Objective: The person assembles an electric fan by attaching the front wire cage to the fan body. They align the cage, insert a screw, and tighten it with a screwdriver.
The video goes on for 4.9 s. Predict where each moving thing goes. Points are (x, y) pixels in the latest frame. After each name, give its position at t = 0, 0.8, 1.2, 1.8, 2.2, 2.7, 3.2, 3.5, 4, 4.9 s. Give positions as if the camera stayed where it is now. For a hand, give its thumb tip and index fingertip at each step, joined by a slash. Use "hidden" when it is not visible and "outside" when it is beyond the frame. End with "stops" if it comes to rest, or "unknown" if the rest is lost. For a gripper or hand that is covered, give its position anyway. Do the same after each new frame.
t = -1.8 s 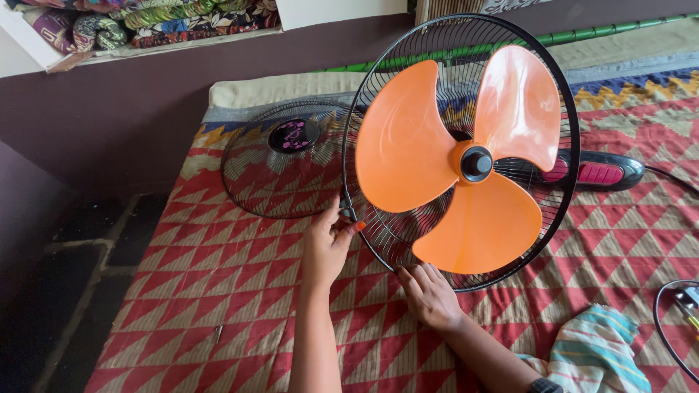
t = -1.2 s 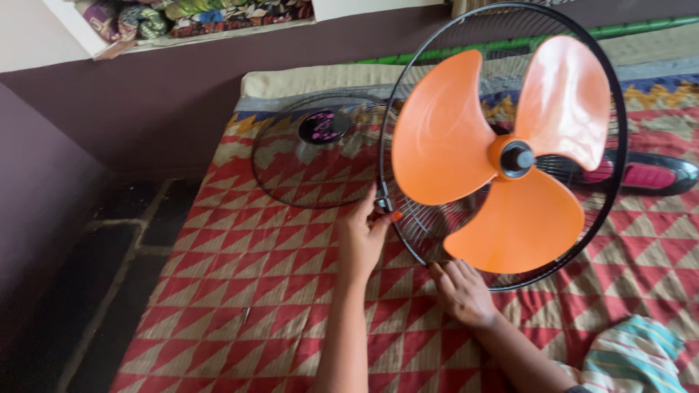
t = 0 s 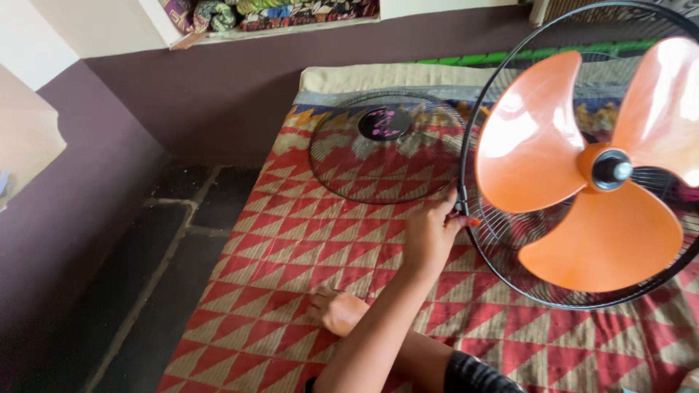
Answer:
electric fan with orange blades: (609, 168) (643, 165) (656, 161) (653, 154) stops
black fan rim ring with clamp: (462, 206) (488, 214) (502, 223) (498, 224) (496, 223) stops
small metal screw: hidden hidden hidden (541, 289) (517, 261) (516, 250) (506, 237) (504, 230) (506, 230) hidden
left hand: (469, 214)/(457, 183) (496, 224)/(485, 191) (510, 231)/(497, 195) (505, 236)/(492, 208) (498, 233)/(489, 205) (484, 230)/(487, 205) (479, 227)/(488, 207) stops
right hand: (325, 322)/(312, 305) (523, 330)/(507, 307) (531, 331)/(524, 315) (533, 302)/(545, 293) (518, 277)/(527, 267) (512, 266)/(522, 259) (501, 256)/(509, 249) (496, 245)/(501, 237) (492, 242)/(506, 239) (496, 238)/(505, 240)

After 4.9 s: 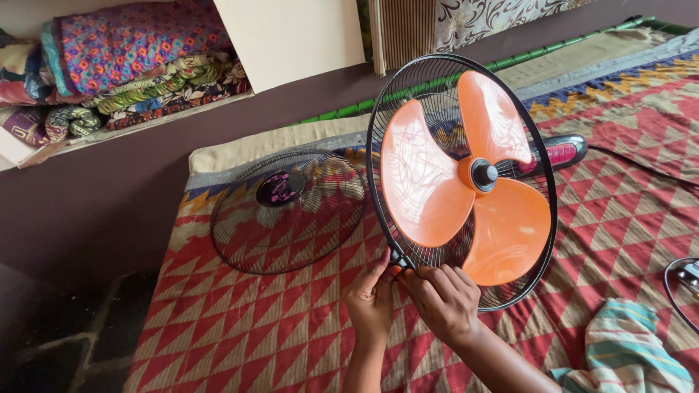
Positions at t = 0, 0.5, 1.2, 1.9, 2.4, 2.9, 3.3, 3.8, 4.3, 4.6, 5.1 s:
right hand: (405, 275)/(412, 275) (405, 277)/(406, 269) (423, 293)/(403, 265) (417, 287)/(407, 266) (411, 292)/(405, 277) (415, 283)/(408, 267) (406, 270)/(411, 243) (410, 271)/(391, 236) (412, 280)/(393, 236) (408, 270)/(388, 238) (424, 292)/(423, 262)

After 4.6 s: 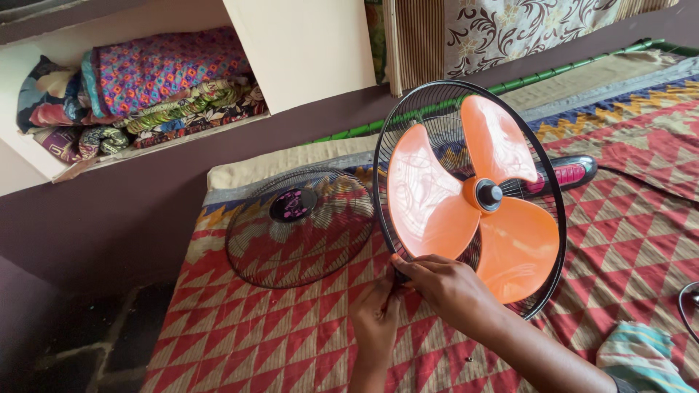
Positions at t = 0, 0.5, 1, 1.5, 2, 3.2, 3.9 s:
left hand: (394, 290)/(392, 270) (393, 286)/(389, 271) (398, 288)/(389, 284) (396, 286)/(388, 285) (400, 285)/(392, 280) (403, 278)/(393, 275) (404, 277)/(396, 279)
right hand: (416, 288)/(397, 255) (432, 309)/(432, 279) (450, 322)/(440, 302) (469, 366)/(457, 348) (465, 366)/(461, 360) (399, 270)/(368, 251) (394, 261)/(371, 258)

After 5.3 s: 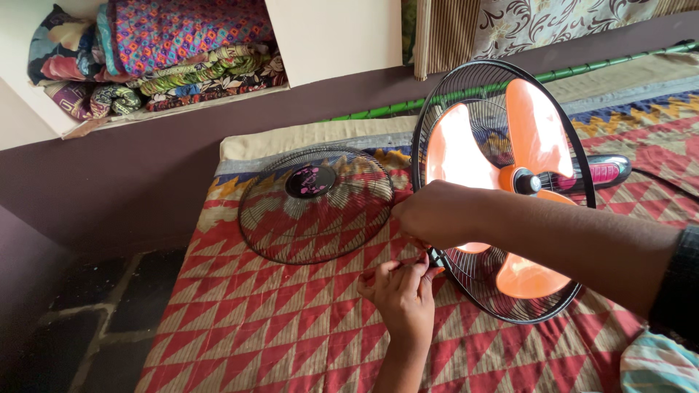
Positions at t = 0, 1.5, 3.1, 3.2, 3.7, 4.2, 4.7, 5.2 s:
electric fan with orange blades: (525, 182) (526, 181) (523, 185) (524, 186) (546, 186) (546, 189) (549, 192) (554, 188)
black fan rim ring with clamp: (435, 258) (434, 257) (419, 261) (419, 260) (432, 259) (433, 261) (439, 266) (444, 264)
yellow-handled screwdriver: outside outside outside outside outside outside (527, 308) (512, 308)
left hand: (433, 266)/(424, 267) (431, 266)/(425, 267) (414, 270)/(406, 269) (414, 271)/(405, 270) (429, 270)/(420, 267) (430, 274)/(420, 270) (429, 272)/(424, 270) (431, 271)/(430, 268)
right hand: (428, 236)/(427, 229) (425, 238)/(408, 234) (523, 293)/(515, 276) (543, 301)/(533, 284) outside outside (509, 332)/(501, 302) (493, 328)/(492, 302)

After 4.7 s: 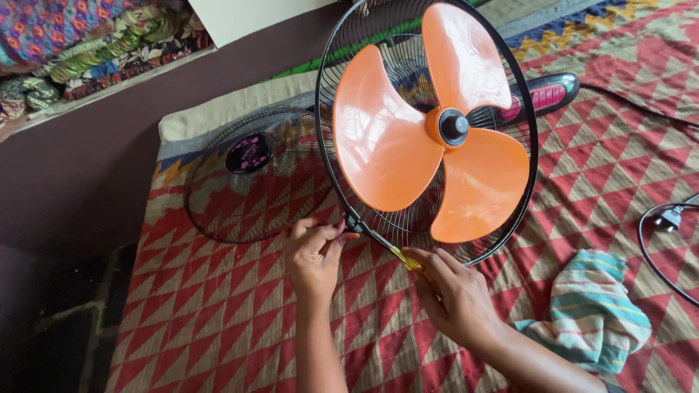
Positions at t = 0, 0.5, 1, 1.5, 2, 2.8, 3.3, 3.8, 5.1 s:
yellow-handled screwdriver: (405, 259) (391, 261) (389, 259) (390, 259) (388, 257) (386, 259) (381, 262) (380, 255) (399, 265)
right hand: (417, 278)/(406, 250) (404, 276)/(397, 253) (400, 272)/(396, 251) (400, 272)/(396, 248) (396, 271)/(395, 247) (395, 270)/(393, 255) (395, 260)/(388, 256) (391, 262)/(388, 256) (401, 274)/(397, 251)

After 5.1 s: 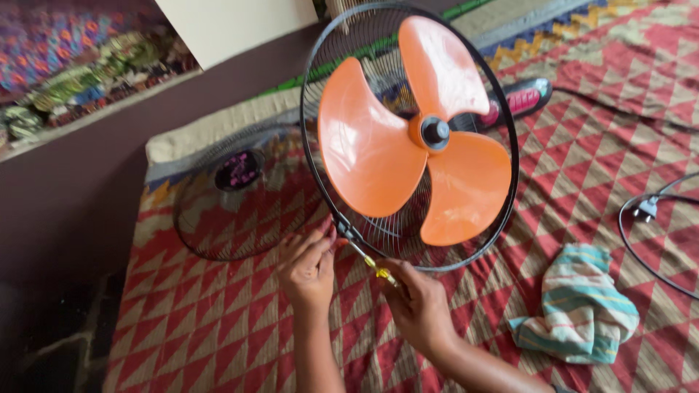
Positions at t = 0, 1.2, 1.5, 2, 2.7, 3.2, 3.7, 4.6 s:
electric fan with orange blades: (434, 132) (444, 131) (429, 132) (414, 136) (404, 137) (397, 133) (411, 131) (422, 132)
black fan rim ring with clamp: (345, 229) (366, 206) (346, 202) (337, 199) (320, 203) (332, 203) (339, 205) (344, 217)
yellow-handled screwdriver: (381, 272) (453, 239) (427, 230) (403, 219) (388, 230) (451, 310) hidden hidden
left hand: (331, 241)/(328, 239) (353, 228)/(354, 218) (338, 221)/(335, 214) (333, 219)/(331, 210) (325, 222)/(308, 215) (339, 215)/(305, 220) (349, 222)/(310, 224) (349, 234)/(317, 238)
right hand: (386, 284)/(381, 262) (458, 251)/(460, 233) (436, 242)/(442, 230) (407, 231)/(410, 213) (385, 240)/(389, 224) (458, 279)/(463, 268) (508, 275)/(530, 258) (558, 217)/(560, 192)

